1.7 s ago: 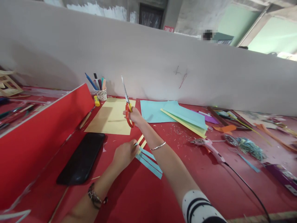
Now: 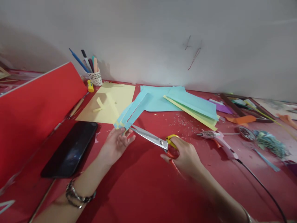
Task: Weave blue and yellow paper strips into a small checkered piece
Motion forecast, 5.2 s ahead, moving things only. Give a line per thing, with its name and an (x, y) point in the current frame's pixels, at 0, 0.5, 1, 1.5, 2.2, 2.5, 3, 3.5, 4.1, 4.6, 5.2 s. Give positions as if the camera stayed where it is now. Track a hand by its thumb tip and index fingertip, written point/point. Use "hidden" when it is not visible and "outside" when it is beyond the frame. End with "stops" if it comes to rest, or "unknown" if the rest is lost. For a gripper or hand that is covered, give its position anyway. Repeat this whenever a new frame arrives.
scissors with red and yellow handles: (162, 143) (162, 143) (161, 142) (162, 142) (161, 143) (161, 143) (160, 143) (168, 137) (161, 140) (163, 140) (170, 138)
blue and yellow woven paper piece: (122, 125) (123, 127) (124, 128) (126, 128) (127, 130) (127, 130) (127, 130) (121, 125) (121, 126) (120, 123) (114, 114)
left hand: (127, 128)/(123, 128) (130, 128)/(126, 129) (131, 126)/(128, 127) (132, 127)/(130, 127) (133, 128)/(133, 131) (133, 130)/(133, 132) (132, 129)/(131, 131) (129, 126)/(126, 127) (131, 126)/(125, 125) (127, 123)/(123, 124) (117, 118)/(114, 119)
right hand: (162, 153)/(168, 147) (162, 151)/(167, 147) (162, 151)/(166, 145) (162, 151)/(167, 145) (163, 152)/(167, 148) (163, 153)/(171, 154) (162, 152)/(175, 156) (166, 146)/(182, 151) (160, 154)/(168, 148) (160, 150)/(169, 147) (166, 146)/(180, 149)

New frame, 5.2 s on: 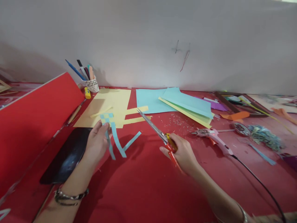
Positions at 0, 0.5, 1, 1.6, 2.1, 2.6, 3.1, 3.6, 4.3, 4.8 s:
scissors with red and yellow handles: (163, 138) (171, 128) (169, 132) (183, 127) (189, 127) (193, 126) (196, 126) (198, 125) (187, 127) (176, 134)
blue and yellow woven paper piece: (108, 118) (129, 135) (152, 151) (160, 139) (163, 137) (166, 135) (169, 135) (169, 134) (163, 138) (155, 143)
blue paper strip offcut: (133, 141) (133, 141) (133, 141) (133, 141) (133, 141) (151, 129) (140, 121) (130, 113) (108, 107) (108, 107)
left hand: (111, 122)/(108, 123) (130, 142)/(129, 138) (151, 154)/(150, 157) (122, 121)/(126, 125) (140, 141)/(144, 142) (144, 128)/(144, 117) (152, 134)/(154, 132) (127, 116)/(126, 118) (155, 149)/(155, 150) (151, 145)/(147, 149)
right hand: (159, 146)/(173, 148) (162, 145)/(169, 142) (153, 154)/(160, 147) (163, 140)/(169, 140) (166, 138)/(173, 138) (169, 137)/(175, 137) (170, 137)/(177, 137) (171, 136)/(177, 136) (166, 138)/(173, 138) (160, 146)/(167, 147)

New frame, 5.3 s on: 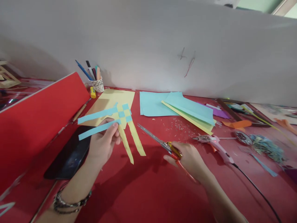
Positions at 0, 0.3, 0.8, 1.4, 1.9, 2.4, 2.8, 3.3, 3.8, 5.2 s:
scissors with red and yellow handles: (166, 146) (164, 150) (164, 148) (164, 148) (164, 150) (164, 151) (164, 151) (164, 151) (163, 149) (158, 157)
blue and yellow woven paper piece: (123, 114) (125, 116) (122, 116) (122, 117) (127, 119) (127, 119) (126, 119) (126, 119) (122, 117) (121, 118)
left hand: (122, 123)/(115, 126) (122, 124)/(116, 130) (119, 123)/(113, 128) (119, 125)/(112, 130) (122, 127)/(117, 133) (123, 128)/(117, 134) (122, 127)/(118, 134) (121, 127)/(119, 132) (119, 125)/(115, 127) (117, 127)/(112, 130)
right hand: (163, 156)/(177, 156) (162, 161)/(177, 159) (163, 160)/(177, 159) (164, 159)/(176, 159) (163, 161)/(175, 160) (163, 162)/(176, 161) (162, 161)/(177, 160) (162, 162)/(178, 161) (163, 161)/(169, 156) (157, 181)/(170, 166)

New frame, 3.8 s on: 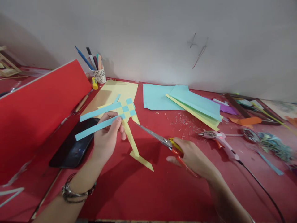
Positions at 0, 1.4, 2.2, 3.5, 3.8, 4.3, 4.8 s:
scissors with red and yellow handles: (167, 143) (162, 151) (162, 151) (190, 131) (194, 130) (187, 132) (172, 137)
blue and yellow woven paper piece: (126, 109) (125, 110) (126, 110) (163, 141) (163, 141) (162, 141) (130, 113)
left hand: (122, 117)/(119, 120) (121, 119)/(116, 122) (123, 118)/(117, 119) (155, 151)/(157, 155) (148, 146)/(151, 149) (159, 146)/(156, 153) (129, 121)/(126, 131)
right hand: (167, 156)/(173, 151) (161, 175)/(174, 161) (162, 167)/(176, 162) (167, 147)/(174, 148) (167, 144)/(176, 146) (165, 143)/(174, 146) (167, 151)/(181, 150)

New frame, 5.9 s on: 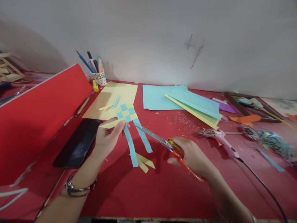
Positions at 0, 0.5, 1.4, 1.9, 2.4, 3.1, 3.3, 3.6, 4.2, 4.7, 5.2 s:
blue and yellow woven paper piece: (127, 113) (126, 113) (126, 113) (127, 113) (129, 112) (125, 110) (124, 109) (124, 107) (125, 105) (125, 106) (123, 106)
left hand: (127, 120)/(128, 128) (127, 120)/(127, 128) (127, 120)/(128, 128) (128, 119)/(127, 128) (120, 119)/(121, 133) (115, 114)/(118, 126) (112, 112)/(118, 117) (110, 113)/(119, 121) (110, 111)/(124, 115) (114, 112)/(124, 115) (111, 114)/(121, 117)
right hand: (165, 158)/(178, 153) (166, 157)/(179, 154) (164, 156)/(180, 155) (164, 156)/(181, 154) (166, 156)/(182, 154) (166, 154)/(182, 153) (165, 155)/(180, 153) (168, 166)/(175, 154) (168, 166)/(177, 156) (165, 165)/(173, 154) (165, 163)/(171, 149)

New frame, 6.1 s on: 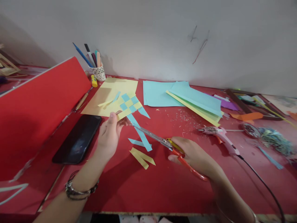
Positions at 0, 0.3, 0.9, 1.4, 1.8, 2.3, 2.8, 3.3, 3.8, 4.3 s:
blue and yellow woven paper piece: (129, 104) (129, 104) (129, 104) (128, 104) (123, 102) (156, 116) (167, 127) (166, 128) (165, 127) (172, 121)
bunch of yellow and blue paper offcuts: (141, 153) (141, 153) (141, 153) (141, 153) (141, 153) (141, 153) (141, 153) (140, 155) (144, 154) (132, 129)
right hand: (167, 155)/(176, 153) (167, 155)/(177, 154) (165, 155)/(180, 155) (165, 154)/(182, 154) (165, 151)/(178, 153) (171, 142)/(173, 143) (176, 135)/(175, 140) (175, 134)/(174, 139) (174, 134)/(173, 139) (181, 131)/(179, 136)

